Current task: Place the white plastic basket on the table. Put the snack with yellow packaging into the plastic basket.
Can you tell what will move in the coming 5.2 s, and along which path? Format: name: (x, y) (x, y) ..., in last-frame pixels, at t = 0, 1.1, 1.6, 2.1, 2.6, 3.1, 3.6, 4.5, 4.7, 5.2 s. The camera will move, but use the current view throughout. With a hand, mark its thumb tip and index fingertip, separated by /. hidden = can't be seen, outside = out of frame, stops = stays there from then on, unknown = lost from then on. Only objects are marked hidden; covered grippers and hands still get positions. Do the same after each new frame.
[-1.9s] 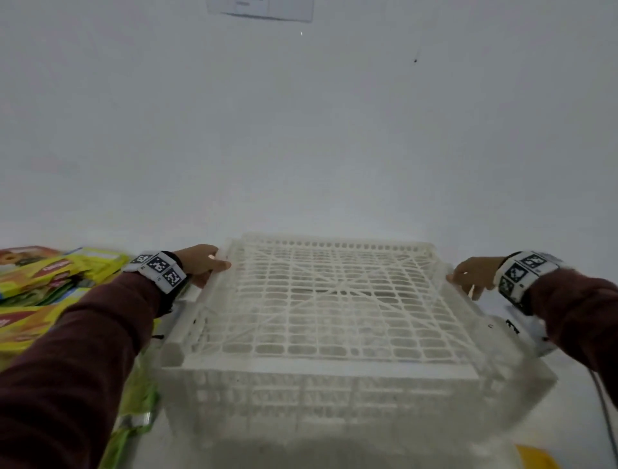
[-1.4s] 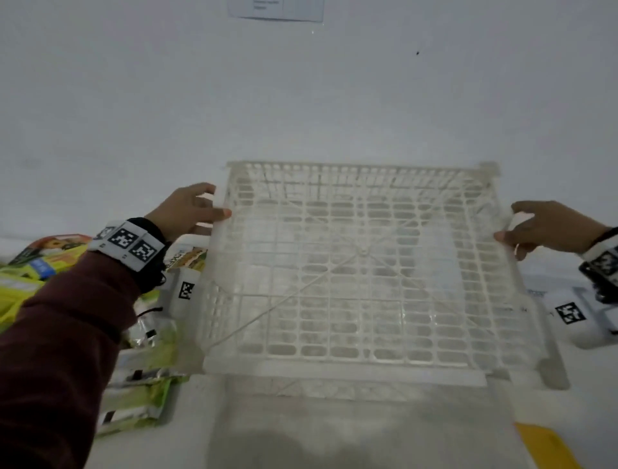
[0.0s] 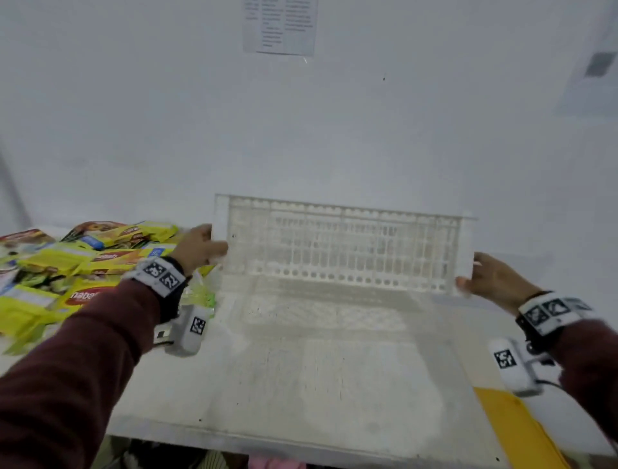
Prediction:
white plastic basket: (343, 247) (337, 296) (335, 312) (330, 306) (337, 305) (364, 276) stops
yellow Nabati wafer pack: hidden (16, 311) (16, 311) (16, 311) (16, 311) (16, 311) (22, 312) (46, 310) (39, 250) (80, 254)
yellow Nabati wafer pack: (58, 257) (58, 257) (58, 257) (58, 257) (58, 257) (58, 257) (58, 257) (58, 257) (58, 268) (99, 278)
yellow Nabati wafer pack: (95, 295) (95, 295) (95, 295) (95, 295) (95, 295) (95, 295) (169, 293) (201, 310) (211, 269) (220, 288)
yellow Nabati wafer pack: (121, 259) (121, 259) (121, 259) (121, 259) (121, 259) (121, 259) (121, 259) (121, 259) (110, 238) (125, 273)
left hand: (229, 252)/(226, 242) (209, 336)/(215, 310) (198, 372)/(204, 336) (205, 377)/(206, 334) (198, 381)/(206, 335) (40, 365)/(60, 338) outside (17, 304)/(24, 283) (16, 252)/(7, 234) (64, 234)/(71, 223)
right hand: (451, 282)/(455, 266) (452, 376)/(439, 319) (477, 428)/(445, 360) (455, 416)/(449, 368) (455, 435)/(451, 374) outside/(266, 462) (57, 313)/(78, 293) (87, 286)/(97, 263) (95, 250)/(90, 240) (116, 259)/(130, 256)

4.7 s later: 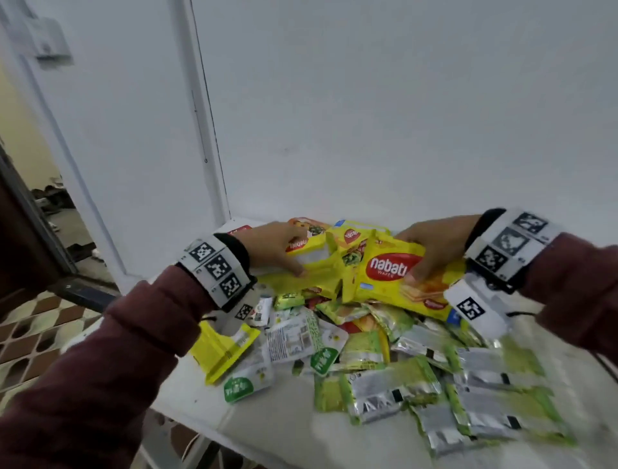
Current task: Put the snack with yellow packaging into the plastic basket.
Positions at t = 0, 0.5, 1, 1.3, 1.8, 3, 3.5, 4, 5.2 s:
yellow Nabati wafer pack: (304, 266) (308, 261) (310, 258) (318, 209) (564, 207) outside outside outside outside
yellow Nabati wafer pack: (309, 284) (318, 288) (322, 287) (332, 237) (612, 233) outside outside outside outside
yellow Nabati wafer pack: (406, 278) (392, 288) (394, 291) (424, 274) outside outside outside outside outside
yellow Nabati wafer pack: (372, 253) (357, 288) (355, 281) (373, 250) outside outside outside outside outside
left hand: (309, 276)/(299, 252) (316, 244)/(306, 227) (304, 257)/(307, 252) (312, 222)/(318, 207) (593, 226)/(595, 199) outside outside outside outside
right hand: (405, 283)/(393, 267) (383, 282)/(381, 275) (380, 285)/(375, 271) (408, 271)/(407, 250) outside outside outside outside outside

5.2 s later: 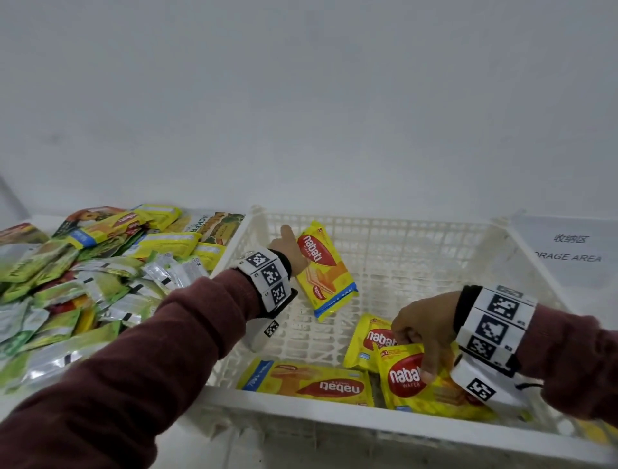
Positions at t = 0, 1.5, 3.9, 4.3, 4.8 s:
yellow Nabati wafer pack: (309, 384) (309, 384) (311, 372) (315, 284) (304, 260)
yellow Nabati wafer pack: (323, 271) (309, 279) (278, 265) (278, 265) hidden
yellow Nabati wafer pack: (425, 384) (401, 376) (407, 306) (378, 280) (366, 280)
yellow Nabati wafer pack: (375, 343) (367, 339) (355, 278) hidden hidden
left hand: (309, 258)/(286, 237) (290, 295)/(303, 260) (332, 354)/(340, 332) (316, 260)/(321, 234) (285, 240)/(275, 241)
right hand: (417, 374)/(406, 344) (441, 394)/(374, 341) (424, 343)/(383, 281) (371, 301)/(352, 255) (372, 310)/(352, 261)

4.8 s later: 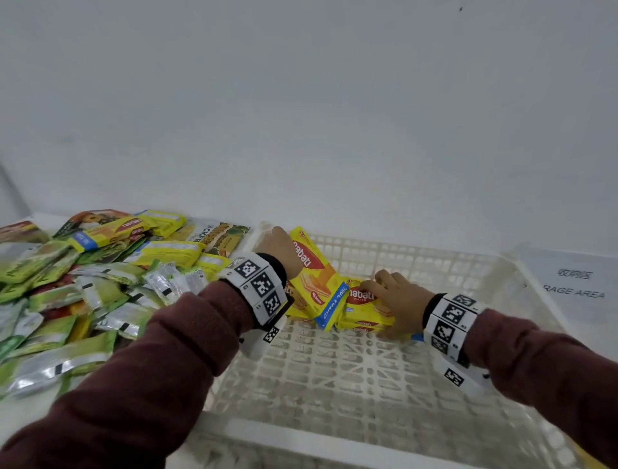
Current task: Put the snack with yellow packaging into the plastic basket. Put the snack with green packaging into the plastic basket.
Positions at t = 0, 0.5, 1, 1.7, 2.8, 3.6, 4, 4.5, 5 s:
yellow Nabati wafer pack: (311, 280) (319, 306) (314, 299) (319, 300) (322, 297) (300, 298) stops
yellow Nabati wafer pack: (372, 305) (373, 306) (372, 306) (374, 309) (374, 306) (384, 314) stops
green Pandan snack packet: hidden hidden hidden hidden hidden outside outside (32, 402) (48, 361)
green Pandan snack packet: hidden hidden hidden hidden hidden (56, 403) (138, 370) (163, 351) (176, 283)
left hand: (292, 258)/(282, 259) (303, 323)/(328, 273) (291, 318)/(326, 271) (303, 325)/(329, 272) (321, 309)/(327, 259) (70, 266)/(94, 236) (70, 387)/(98, 326) (82, 399)/(95, 361) (92, 356)/(121, 317)
right hand: (377, 336)/(357, 283) (377, 337)/(358, 283) (376, 338)/(360, 283) (383, 339)/(367, 286) (377, 341)/(356, 283) (84, 282)/(94, 256) (118, 355)/(138, 300) (150, 386)/(173, 341) (164, 299)/(195, 280)

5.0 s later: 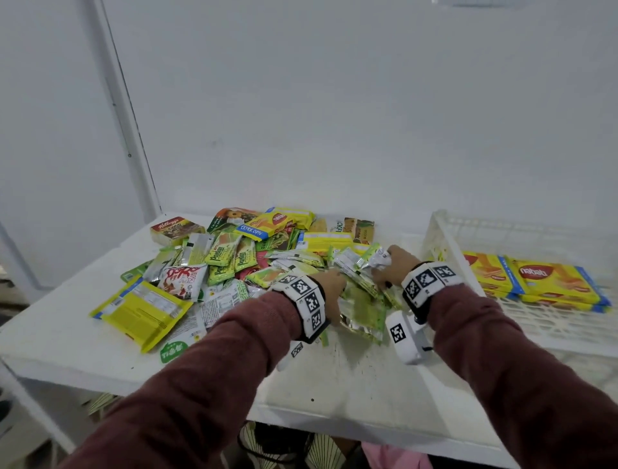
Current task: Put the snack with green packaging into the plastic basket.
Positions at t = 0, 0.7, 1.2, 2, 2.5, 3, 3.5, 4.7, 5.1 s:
green Pandan snack packet: (357, 314) (364, 273) (525, 211) (580, 265) (571, 281) (587, 282) outside (592, 320) (580, 303)
green Pandan snack packet: (372, 263) (366, 237) (528, 163) (559, 248) (557, 262) (562, 268) (602, 247) (594, 329) (581, 316)
green Pandan snack packet: hidden hidden (564, 203) hidden hidden hidden (596, 263) stops
green Pandan snack packet: hidden hidden (540, 179) outside outside outside stops
green Pandan snack packet: hidden hidden (518, 161) hidden hidden outside stops
left hand: (336, 321)/(336, 291) (343, 286)/(334, 269) (455, 220)/(443, 192) (504, 271)/(498, 248) (500, 289)/(509, 251) (537, 301)/(531, 283) (557, 253)/(573, 246) (527, 325)/(518, 310) (519, 311)/(502, 295)
right hand: (371, 275)/(385, 260) (367, 251)/(380, 232) (516, 184)/(528, 156) (565, 267)/(544, 232) (554, 279)/(537, 229) (562, 274)/(535, 246) (593, 247)/(585, 244) (581, 332)/(555, 312) (572, 316)/(541, 303)

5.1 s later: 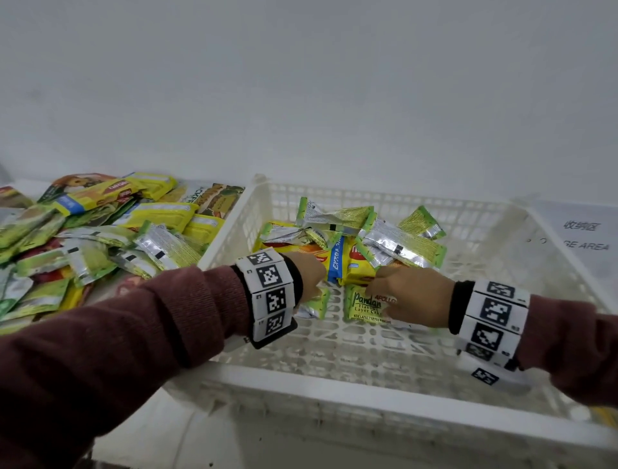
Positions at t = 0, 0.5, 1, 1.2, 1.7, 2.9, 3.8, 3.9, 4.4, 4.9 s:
green Pandan snack packet: (314, 304) (313, 293) (310, 288) (307, 286) (305, 291) stops
green Pandan snack packet: (379, 308) (366, 298) (353, 296) (350, 293) (359, 300) stops
green Pandan snack packet: (290, 234) (290, 234) (290, 234) (290, 234) (329, 234) (314, 218) (300, 333) (301, 336) (297, 349) (298, 329)
green Pandan snack packet: (402, 244) (402, 244) (402, 244) (402, 244) (377, 242) (397, 223) (393, 347) (392, 350) (389, 358) (375, 340)
left hand: (310, 302)/(313, 280) (290, 362)/(330, 293) (294, 350)/(319, 286) (293, 352)/(319, 288) (325, 253)/(313, 246) (311, 177)/(299, 183) (287, 298)/(281, 284) (299, 305)/(308, 285) (292, 328)/(310, 317) (286, 298)/(287, 282)
right hand: (378, 307)/(357, 289) (367, 354)/(351, 304) (350, 354)/(338, 302) (347, 353)/(335, 299) (366, 254)/(360, 232) (391, 212)/(381, 192) (415, 332)/(411, 321) (398, 328)/(386, 312) (399, 369)/(358, 341) (346, 334)/(333, 302)

